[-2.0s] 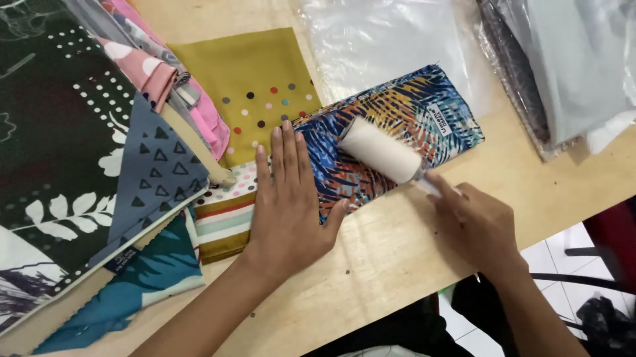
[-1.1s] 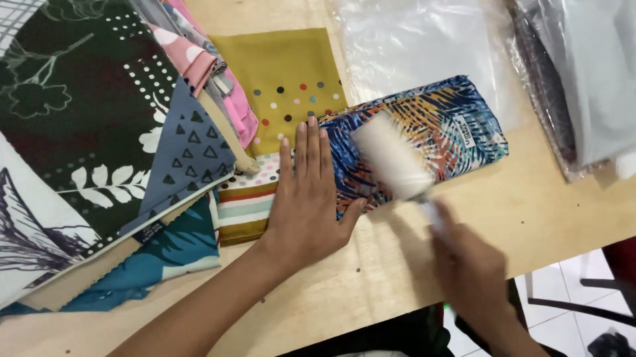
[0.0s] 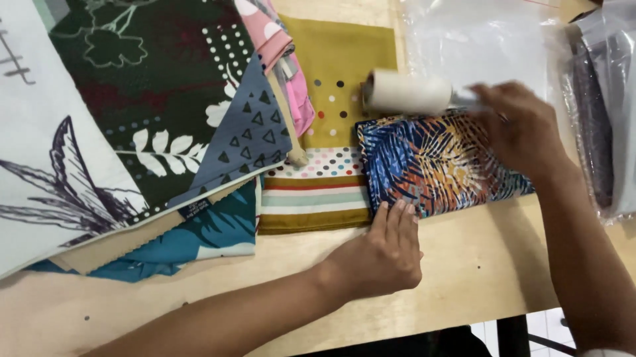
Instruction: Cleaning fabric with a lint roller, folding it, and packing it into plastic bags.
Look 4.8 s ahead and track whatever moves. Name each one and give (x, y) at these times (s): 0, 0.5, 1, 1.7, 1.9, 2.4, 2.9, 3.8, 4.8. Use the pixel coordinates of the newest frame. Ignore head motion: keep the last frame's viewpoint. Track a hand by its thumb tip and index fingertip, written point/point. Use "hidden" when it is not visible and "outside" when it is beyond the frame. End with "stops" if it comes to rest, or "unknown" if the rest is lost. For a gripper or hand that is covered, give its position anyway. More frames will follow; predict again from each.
white lint roller with gray handle: (422, 94) (420, 95) (439, 113) (467, 194) (427, 193) (432, 201) (492, 173) (588, 62) (386, 44)
blue palm-leaf print fabric: (445, 164) (445, 164) (445, 164) (445, 164) (445, 164) (445, 164) (445, 164) (445, 164) (436, 154)
left hand: (421, 244)/(415, 217) (409, 238)/(416, 215) (407, 238)/(415, 215) (414, 215)/(378, 129) (416, 222)/(376, 131) (415, 228)/(374, 130) (418, 227)/(377, 131) (424, 229)/(387, 133) (433, 214)/(393, 168)
right hand: (477, 111)/(470, 90) (458, 107)/(462, 90) (470, 123)/(471, 105) (474, 264)/(489, 231) (441, 255)/(455, 222) (466, 253)/(469, 232) (508, 232)/(521, 217) (591, 124)/(622, 85) (567, 168)/(554, 174)

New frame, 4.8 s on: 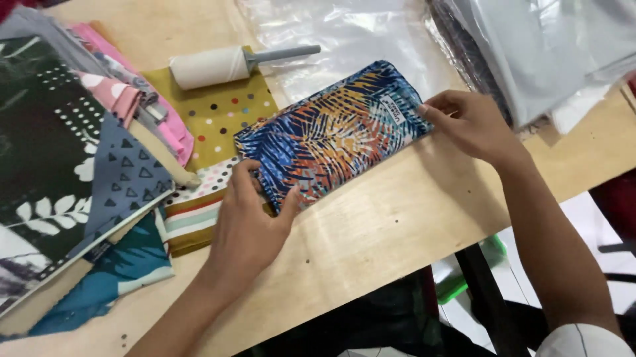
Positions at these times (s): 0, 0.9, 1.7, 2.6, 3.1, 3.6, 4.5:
white lint roller with gray handle: (231, 63) (231, 63) (231, 63) (231, 63) (231, 63) (226, 64) (218, 64)
blue palm-leaf print fabric: (334, 136) (326, 138) (368, 173) (368, 179) (438, 123) (391, 30) (327, 176)
left hand: (295, 191)/(256, 164) (276, 189)/(274, 207) (263, 141)/(263, 134) (235, 164)/(277, 158) (285, 86)/(286, 70) (243, 128)/(245, 89) (281, 291)/(271, 281)
right hand: (418, 109)/(422, 117) (320, 143)/(261, 142) (367, 282)/(354, 255) (377, 272)/(354, 261) (518, 175)/(519, 155) unknown

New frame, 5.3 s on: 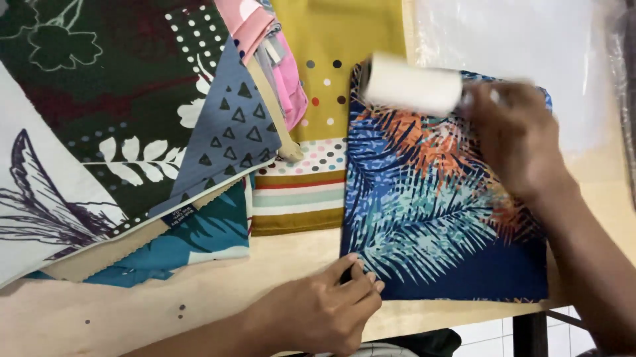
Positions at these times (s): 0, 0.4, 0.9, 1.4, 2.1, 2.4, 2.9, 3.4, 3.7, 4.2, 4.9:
white lint roller with gray handle: (425, 89) (409, 215) (480, 32) (431, 184) (477, 205) (547, 234) (635, 274) outside outside outside outside
blue palm-leaf print fabric: (447, 186) (447, 186) (447, 186) (447, 186) (447, 186) (447, 186) (447, 186) (447, 186) (447, 186) (447, 186) (461, 189)
left hand: (374, 302)/(375, 289) (379, 322)/(411, 293) (377, 326)/(428, 308) (343, 114)/(377, 88) (390, 264)/(390, 159) (387, 282)/(393, 157) (395, 283)/(395, 156) (384, 287)/(387, 163) (381, 226)/(382, 146) (442, 251)/(445, 244) (422, 325)/(439, 318)
right hand: (481, 106)/(467, 97) (474, 213)/(457, 197) (503, 64)/(507, 28) (482, 201)/(471, 185) (493, 250)/(512, 249) (539, 285)/(555, 301) (599, 310)/(621, 330) outside outside (618, 192)/(628, 174) (488, 333)/(523, 295)

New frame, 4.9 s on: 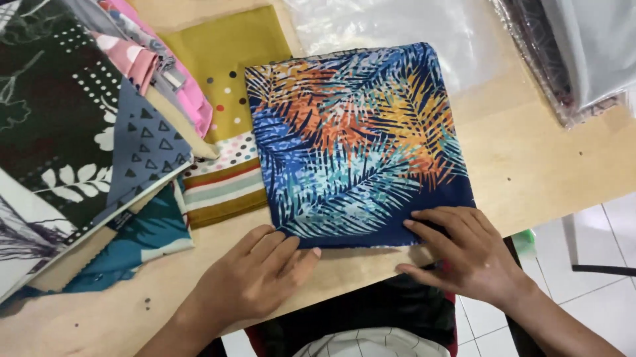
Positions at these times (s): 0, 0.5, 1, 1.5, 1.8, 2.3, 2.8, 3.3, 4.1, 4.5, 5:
white lint roller with gray handle: outside outside outside outside outside outside outside outside (305, 76) (288, 96) (273, 75)
blue palm-leaf print fabric: (356, 149) (355, 144) (357, 123) (358, 101) (357, 103) (359, 105) (362, 98) (353, 105) stops
left hand: (302, 261)/(314, 251) (297, 253)/(300, 231) (258, 133)/(264, 118) (257, 69)/(253, 53) (260, 73)/(251, 52) (266, 78)/(262, 70) (259, 56)/(257, 51) (270, 135)/(272, 118) (265, 166)/(267, 145) (265, 168)/(267, 146) (270, 171)/(269, 144)
right hand: (396, 267)/(409, 223) (391, 224)/(381, 205) (454, 115)/(453, 103) (425, 54)/(434, 69) (422, 55)/(443, 71) (407, 63)/(423, 57) (420, 66)/(423, 33) outside (346, 77)/(323, 54) (325, 82)/(306, 64) (308, 63)/(291, 52)

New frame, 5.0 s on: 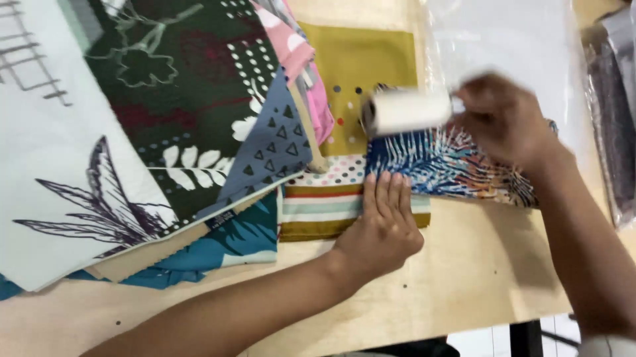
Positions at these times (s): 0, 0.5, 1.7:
white lint roller with gray handle: (419, 110) hidden (403, 5)
left hand: (403, 210)/(408, 182) (414, 200)/(422, 178) (428, 122)/(416, 111)

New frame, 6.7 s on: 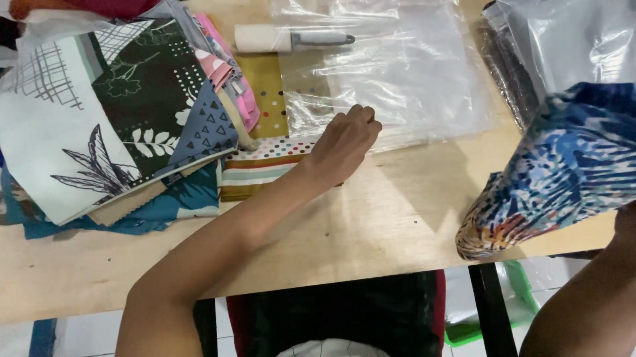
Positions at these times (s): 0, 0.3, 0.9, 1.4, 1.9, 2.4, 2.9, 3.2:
blue palm-leaf print fabric: hidden (541, 209) (406, 209) (395, 202) (387, 183) (394, 162) (383, 161) (358, 153)
clear plastic zip bag: (368, 71) (372, 75) (363, 69) (357, 62) (360, 73) (360, 110) (354, 128) (352, 136)
left hand: (358, 137)/(370, 137) (348, 139)/(373, 125) (340, 152)/(384, 107) (338, 147)/(389, 110) (333, 151)/(380, 109) (357, 211)/(401, 167) (381, 207)/(407, 158) (408, 240)/(470, 211)

